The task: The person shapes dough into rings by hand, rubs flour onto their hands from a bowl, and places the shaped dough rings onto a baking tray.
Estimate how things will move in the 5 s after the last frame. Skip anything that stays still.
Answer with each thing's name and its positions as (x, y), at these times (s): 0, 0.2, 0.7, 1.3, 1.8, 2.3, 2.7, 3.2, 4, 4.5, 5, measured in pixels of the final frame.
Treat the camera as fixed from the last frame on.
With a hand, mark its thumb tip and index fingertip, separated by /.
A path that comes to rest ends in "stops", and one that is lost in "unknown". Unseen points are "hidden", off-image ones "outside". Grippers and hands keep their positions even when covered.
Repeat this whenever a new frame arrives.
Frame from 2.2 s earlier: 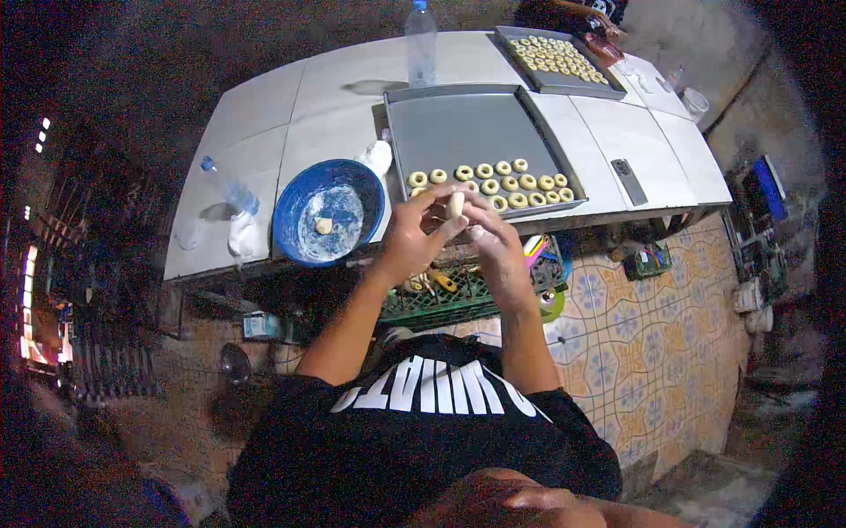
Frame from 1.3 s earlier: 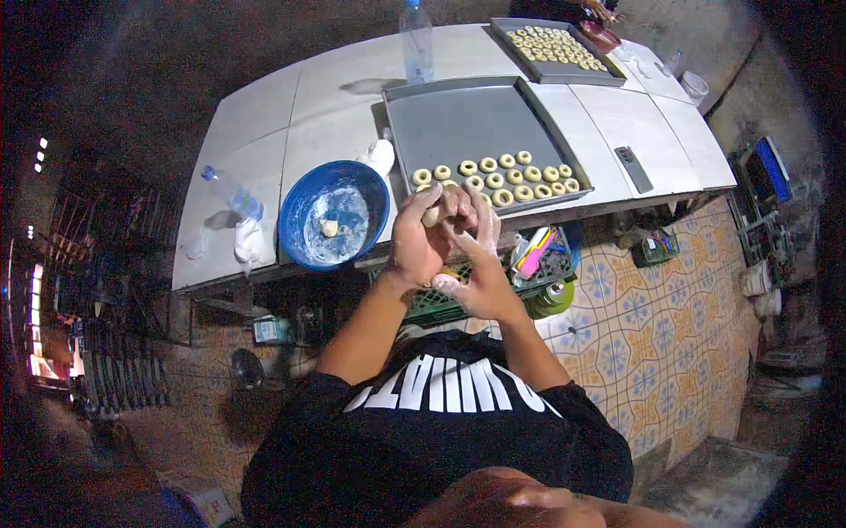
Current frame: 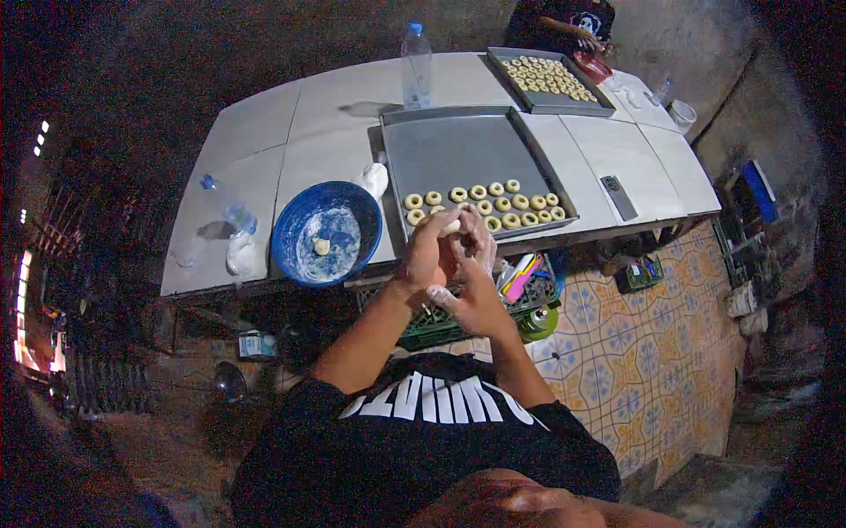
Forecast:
small dough ring: (451, 227) (454, 227) (460, 231) (459, 230) (453, 229) (436, 223) (449, 236) (448, 244) (445, 236) (441, 233) (446, 244)
left hand: (451, 212)/(462, 232) (454, 211)/(469, 229) (458, 211)/(475, 219) (464, 215)/(478, 226) (469, 232)/(472, 219) (464, 226)/(465, 221) (434, 212)/(458, 213) (439, 217)/(465, 220) (441, 206)/(467, 208) (438, 210)/(455, 215) (451, 210)/(465, 215)
right hand: (427, 295)/(450, 239) (432, 287)/(450, 231) (434, 289)/(453, 230) (439, 282)/(456, 239) (454, 263)/(453, 239) (480, 243)/(471, 232) (447, 261)/(454, 236) (458, 233)/(459, 223) (446, 258)/(451, 239) (440, 262)/(448, 241) (448, 270)/(454, 245)

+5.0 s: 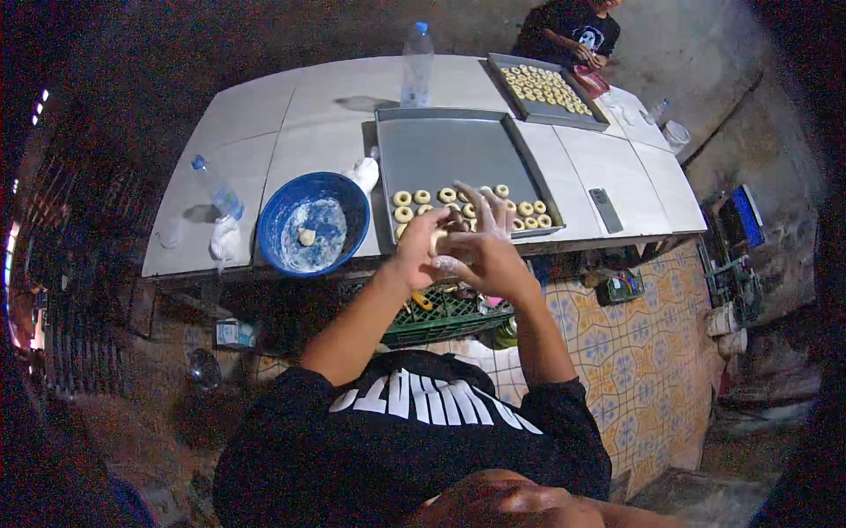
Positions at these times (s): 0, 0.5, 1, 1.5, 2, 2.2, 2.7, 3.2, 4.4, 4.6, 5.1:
small dough ring: (438, 242) (437, 258) (429, 252) (429, 257) (445, 208) (441, 211) (429, 214) (400, 215) (289, 219) (300, 214) (412, 185)
left hand: (445, 208)/(458, 215) (447, 212)/(458, 221) (443, 218)/(452, 228) (437, 210)/(448, 220) (443, 172)/(456, 185) (439, 180)/(456, 190) (428, 185)/(444, 196) (392, 186)/(408, 194) (281, 189)/(290, 197) (300, 189)/(308, 200) (409, 161)/(417, 173)
right hand: (438, 267)/(445, 243) (438, 278)/(445, 256) (431, 279)/(439, 254) (440, 279)/(433, 254) (454, 238)/(460, 211) (455, 231)/(458, 208) (430, 244)/(435, 217) (403, 237)/(412, 210) (301, 244)/(290, 218) (309, 242)/(306, 220) (421, 209)/(421, 186)

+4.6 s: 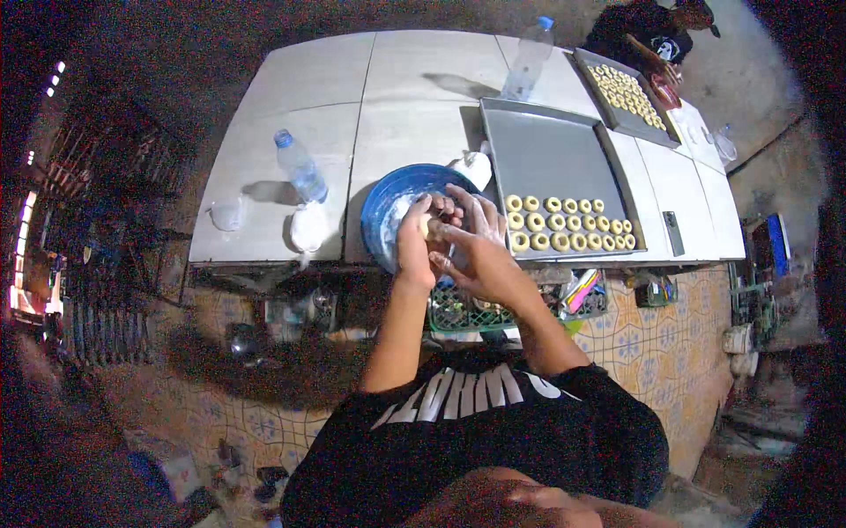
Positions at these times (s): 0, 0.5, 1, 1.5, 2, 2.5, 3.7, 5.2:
small dough ring: (427, 226) (548, 209) (607, 210) (613, 207) (614, 206) (629, 211) (603, 217) (606, 228)
left hand: (425, 195)/(436, 210) (545, 181)/(552, 196) (600, 182)/(605, 195) (608, 180)/(617, 192) (613, 190)/(615, 192) (641, 213)/(634, 201) (599, 219)/(594, 210) (604, 227)/(600, 219)
right hand: (439, 260)/(436, 235) (556, 236)/(557, 212) (615, 232)/(614, 213) (620, 234)/(618, 209) (626, 224)/(610, 209) (646, 197)/(621, 201) (610, 206)/(602, 214) (613, 235)/(607, 218)

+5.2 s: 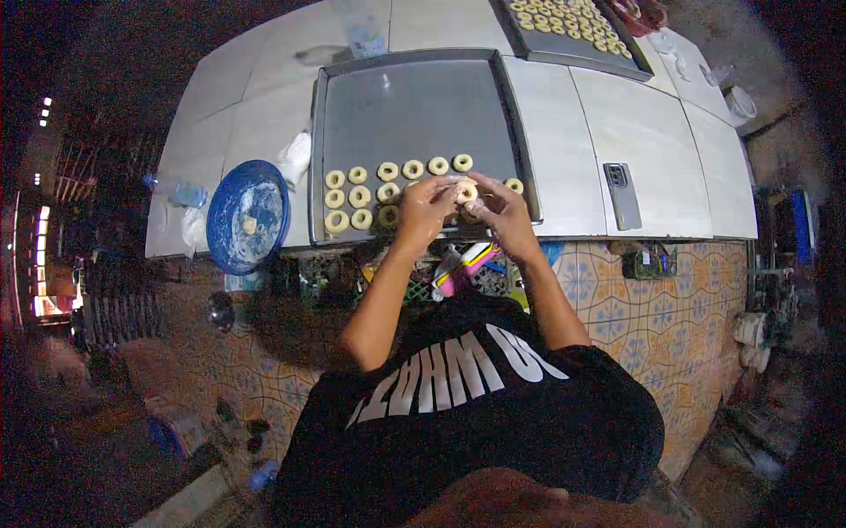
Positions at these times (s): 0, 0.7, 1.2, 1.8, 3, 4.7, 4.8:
small dough ring: (465, 193) (486, 168) (487, 155) (485, 159) stops
left hand: (458, 192)/(460, 181) (450, 188)/(454, 185) (443, 192)/(444, 191) (441, 193)/(444, 192) (445, 195)/(446, 193) (345, 192)/(352, 191) (297, 197)/(301, 191)
right hand: (472, 202)/(470, 178) (484, 184)/(486, 162) (488, 165)/(482, 147) (489, 168)/(486, 151) (484, 169)/(481, 161) (395, 193)/(405, 176) (352, 200)/(357, 181)

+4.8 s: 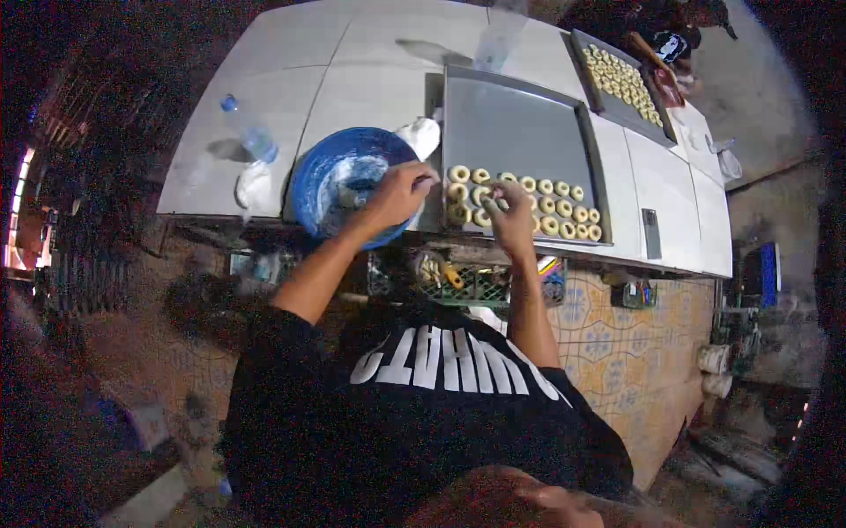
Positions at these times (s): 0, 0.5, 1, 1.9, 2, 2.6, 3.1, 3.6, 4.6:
small lump of dough: (347, 194) (336, 181) (345, 186) (364, 172) (359, 171) (363, 193) (348, 192) stops
left hand: (429, 182)/(432, 177) (347, 200)/(357, 187) (357, 181)/(356, 177) (362, 171)/(366, 157) (366, 168)/(367, 157) (368, 209)/(374, 190) (371, 198)/(364, 191) (357, 189)/(361, 175) (365, 193)/(366, 184)
right hand: (486, 199)/(491, 183) (378, 197)/(375, 187) (363, 202)/(362, 171) (390, 188)/(390, 168) (380, 190)/(385, 160) (389, 197)/(387, 187) (382, 214)/(377, 187) (374, 204)/(375, 197) (385, 195)/(376, 192)

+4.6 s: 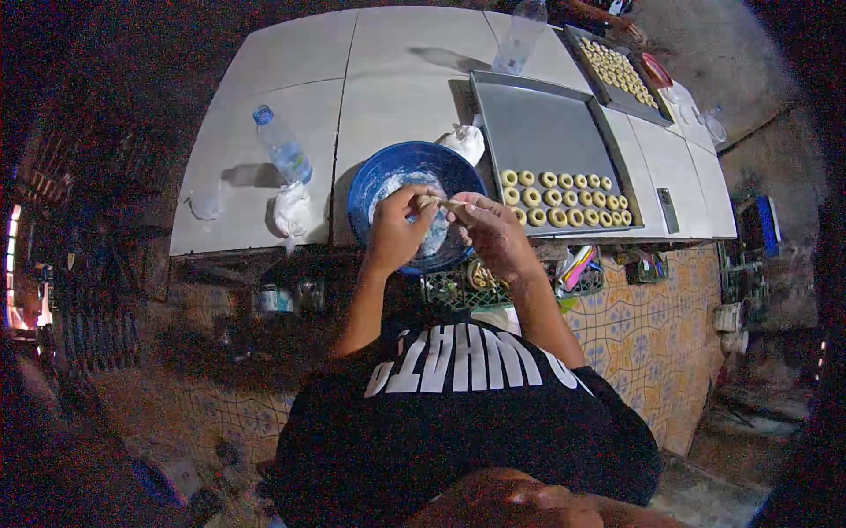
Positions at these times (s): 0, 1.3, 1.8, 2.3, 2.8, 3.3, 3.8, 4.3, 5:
small lump of dough: (438, 202) (439, 209) (440, 209) (441, 214) (439, 213) (427, 208) (425, 217) (436, 200) (472, 210)
left hand: (434, 205)/(433, 196) (447, 215)/(451, 203) (456, 219)/(452, 207) (455, 220)/(455, 211) (454, 213)/(455, 209) (427, 198)/(437, 200) (438, 227)/(429, 217) (456, 207)/(451, 179) (471, 220)/(479, 199)
right hand: (469, 204)/(454, 203) (457, 208)/(449, 210) (464, 210)/(459, 211) (463, 218)/(462, 217) (466, 222)/(467, 212) (497, 200)/(498, 198) (484, 205)/(482, 205) (482, 208)/(477, 195) (492, 194)/(493, 160)

